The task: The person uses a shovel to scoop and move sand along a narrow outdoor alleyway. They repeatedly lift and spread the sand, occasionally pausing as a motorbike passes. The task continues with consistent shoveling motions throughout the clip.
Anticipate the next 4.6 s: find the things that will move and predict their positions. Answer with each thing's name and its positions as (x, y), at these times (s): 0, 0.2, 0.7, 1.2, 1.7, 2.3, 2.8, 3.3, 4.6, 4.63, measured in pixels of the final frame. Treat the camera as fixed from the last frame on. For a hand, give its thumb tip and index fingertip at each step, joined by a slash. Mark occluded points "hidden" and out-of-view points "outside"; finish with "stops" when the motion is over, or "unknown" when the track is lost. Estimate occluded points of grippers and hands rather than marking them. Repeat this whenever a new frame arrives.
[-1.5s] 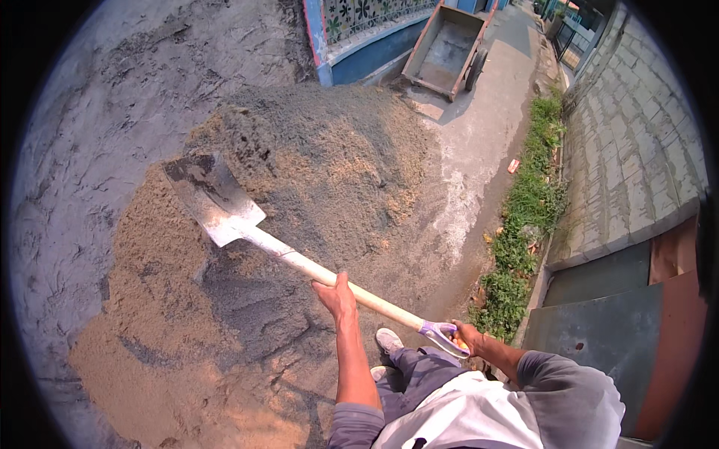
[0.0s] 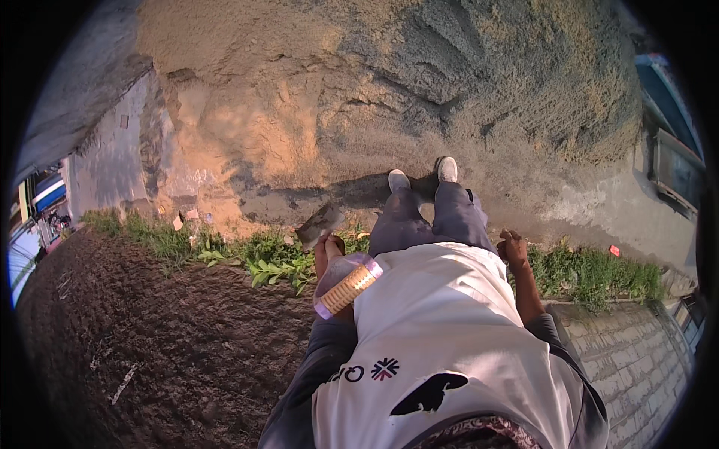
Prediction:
shovel with wooden shaft and purple handle: (334, 249) (346, 278) (401, 300) (436, 254) (473, 247) (483, 257) (480, 245) (476, 241) (437, 173) (434, 169)
left hand: (328, 237)/(331, 239) (328, 249)/(332, 250) (373, 281)/(377, 281) (410, 240)/(412, 241) (460, 302)/(475, 285) (530, 331)/(539, 326) (537, 309)/(545, 304) (531, 302)/(538, 299) (403, 311)/(415, 310) (399, 307)/(411, 306)
right hand: (504, 229)/(500, 234) (495, 192)/(495, 199) (519, 146)/(522, 153) (429, 207)/(438, 210) (449, 214)/(453, 211) (479, 257)/(482, 249) (472, 245)/(474, 238) (466, 240)/(467, 234) (429, 150)/(432, 148) (425, 144)/(428, 142)

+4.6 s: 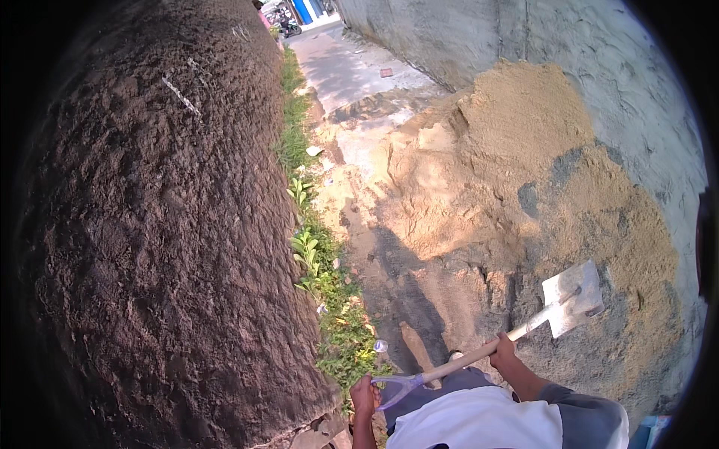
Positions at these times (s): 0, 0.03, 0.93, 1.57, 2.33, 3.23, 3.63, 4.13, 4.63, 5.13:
shovel with wooden shaft and purple handle: (494, 345) (497, 341) (474, 315) (478, 256) (417, 205) (385, 198) (384, 203) (453, 162) (419, 200) (423, 172)
left hand: (367, 376)/(373, 386) (370, 370)/(375, 380) (365, 246)/(362, 257) (359, 206)/(358, 217) (318, 181)/(316, 188) (321, 187)/(322, 190) (309, 197)/(309, 202) (366, 156)/(365, 161) (327, 178)/(325, 184) (325, 149)/(324, 157)
right hand: (500, 335)/(500, 337) (503, 330)/(503, 332) (482, 312)/(480, 314) (478, 250)/(481, 259) (436, 210)/(436, 214) (404, 207)/(403, 208) (401, 208)/(400, 210) (491, 172)/(488, 174) (439, 210)/(438, 214) (443, 176)/(442, 180)

